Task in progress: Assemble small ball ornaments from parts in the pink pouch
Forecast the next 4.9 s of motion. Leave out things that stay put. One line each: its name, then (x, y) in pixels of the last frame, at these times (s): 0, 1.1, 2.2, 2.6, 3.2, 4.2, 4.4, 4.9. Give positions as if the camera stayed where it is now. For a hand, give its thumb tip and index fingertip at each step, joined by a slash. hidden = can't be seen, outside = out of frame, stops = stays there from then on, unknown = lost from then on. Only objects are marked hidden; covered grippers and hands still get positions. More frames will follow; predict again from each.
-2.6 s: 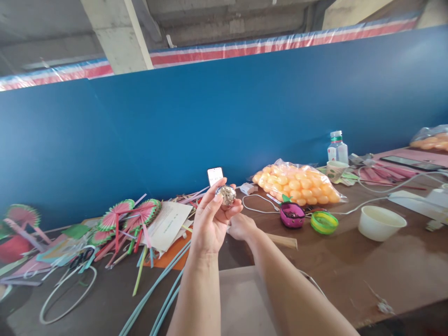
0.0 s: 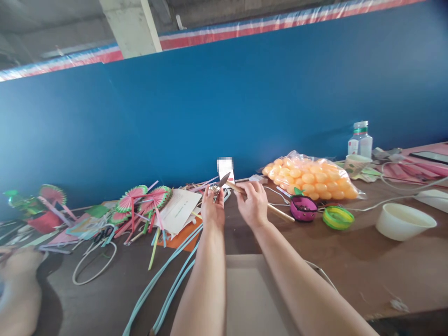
shiny silver metal ball: (215, 192) (217, 192) (223, 186) (229, 184) (242, 182) (238, 184) (238, 184) (228, 181)
wooden-handled hammer: (256, 199) (256, 198) (263, 214) (265, 218) stops
left hand: (211, 190)/(210, 186) (214, 191)/(212, 187) (216, 183)/(218, 178) (221, 181)/(222, 174) (233, 182)/(233, 172) (232, 183)/(231, 176) (232, 182)/(231, 176) (216, 178)/(226, 177)
right hand: (239, 189)/(237, 186) (237, 191)/(234, 187) (243, 201)/(241, 196) (241, 204)/(239, 201) (239, 204)/(237, 202) (236, 207)/(236, 204) stops

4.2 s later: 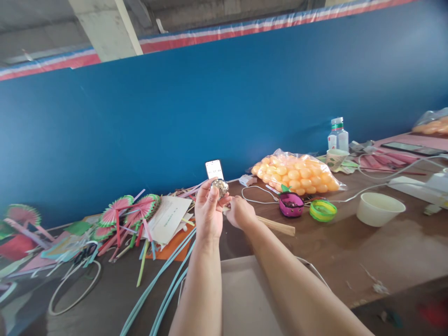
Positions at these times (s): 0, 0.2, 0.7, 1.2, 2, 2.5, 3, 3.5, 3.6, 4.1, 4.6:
shiny silver metal ball: (220, 189) (220, 189) (212, 186) (209, 187) (205, 194) (204, 198) (203, 204) (202, 208) (200, 209) (201, 207) (196, 209)
wooden-handled hammer: (257, 219) (257, 219) (256, 219) (255, 216) (246, 197) (245, 202) (250, 209) (252, 214) (252, 215) (256, 217) (259, 224)
left hand: (215, 187)/(215, 180) (215, 187)/(215, 180) (200, 183)/(211, 181) (199, 185)/(209, 185) (200, 189)/(199, 188) (200, 192)/(198, 191) (206, 198)/(202, 200) (204, 208)/(201, 206) (203, 210)/(200, 205) (205, 207)/(200, 198) (231, 206)/(236, 198)
right hand: (226, 210)/(226, 207) (226, 209)/(226, 208) (227, 211)/(225, 208) (229, 204)/(227, 201) (228, 189)/(225, 183) (226, 194)/(222, 188) (231, 198)/(229, 193) (231, 205)/(230, 201) (231, 205)/(230, 202) (236, 206)/(233, 204) (236, 206)/(237, 207)

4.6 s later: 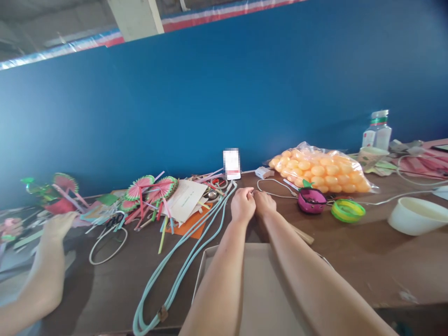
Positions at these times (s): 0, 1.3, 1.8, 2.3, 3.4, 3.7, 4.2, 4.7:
small orange ball: hidden hidden hidden hidden (257, 192) (258, 197) (237, 189) (236, 182)
left hand: (249, 194)/(255, 188) (247, 197)/(249, 196) (249, 199)/(251, 199) (249, 198)/(252, 199) (255, 187)/(257, 190) (265, 196)/(263, 196) (242, 187)/(236, 182) (244, 179)/(236, 174)
right hand: (253, 196)/(253, 197) (324, 137)/(325, 131) (305, 155)/(303, 155) (298, 157)/(302, 155) (259, 197)/(255, 187) (260, 210)/(259, 191) (256, 227)/(247, 219) (248, 237)/(244, 236)

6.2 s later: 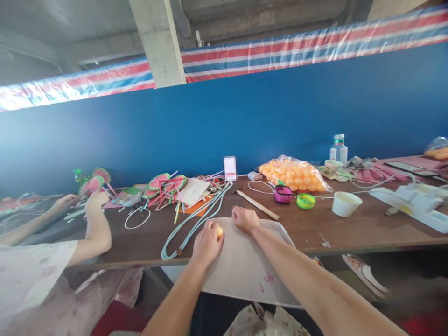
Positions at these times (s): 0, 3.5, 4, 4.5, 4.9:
left hand: (221, 234)/(219, 232) (219, 232)/(217, 225) (219, 232)/(217, 226) (219, 232)/(218, 226) (218, 223)/(217, 221)

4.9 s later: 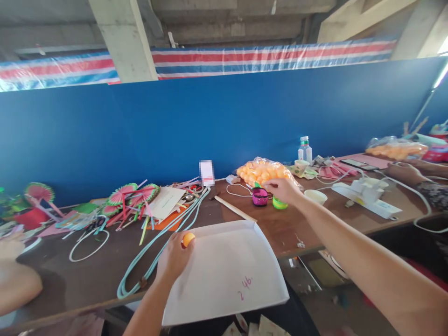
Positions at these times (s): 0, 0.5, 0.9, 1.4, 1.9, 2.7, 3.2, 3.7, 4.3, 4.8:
small orange ball: (188, 240) (192, 217) (229, 215) (228, 221) stops
pink pouch: (260, 197) (260, 197) (258, 197) (261, 194) (259, 197) (261, 195) (275, 213) stops
left hand: (191, 239)/(190, 235) (198, 216)/(194, 213) (233, 214)/(230, 210) (232, 220)/(230, 217) stops
right hand: (265, 185)/(263, 188) (269, 194)/(268, 193) (261, 200)/(261, 199) (265, 203)/(263, 201) (265, 207)/(263, 207) (265, 205)/(263, 203) (276, 213)/(275, 209) (273, 208)/(272, 211) (276, 212)/(273, 215) (260, 195)/(261, 197)

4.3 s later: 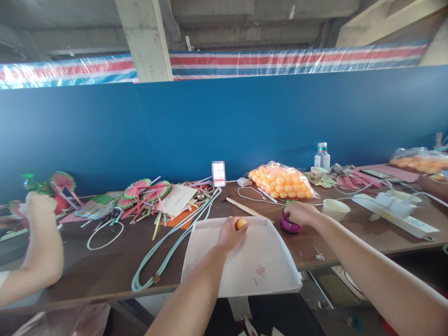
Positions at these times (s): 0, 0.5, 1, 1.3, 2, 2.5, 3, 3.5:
small orange ball: (241, 224) (241, 223) (239, 222) (240, 222) (234, 223) (227, 208) (221, 195) (217, 185)
tiny metal ornament part: hidden (277, 199) (221, 179) (233, 190) (230, 199) (231, 199) (226, 178) (223, 184)
left hand: (246, 224)/(243, 222) (246, 224)/(244, 223) (242, 225)/(243, 224) (242, 223)/(241, 220) (238, 220)/(236, 221) (223, 180)/(222, 183) (218, 181)/(218, 183) (215, 183)/(218, 184)
right hand: (294, 220)/(289, 222) (278, 200)/(278, 202) (222, 178)/(223, 180) (232, 188)/(234, 191) (231, 199)/(231, 201) (230, 200)/(231, 202) (226, 178)/(226, 179) (223, 181)/(223, 184)

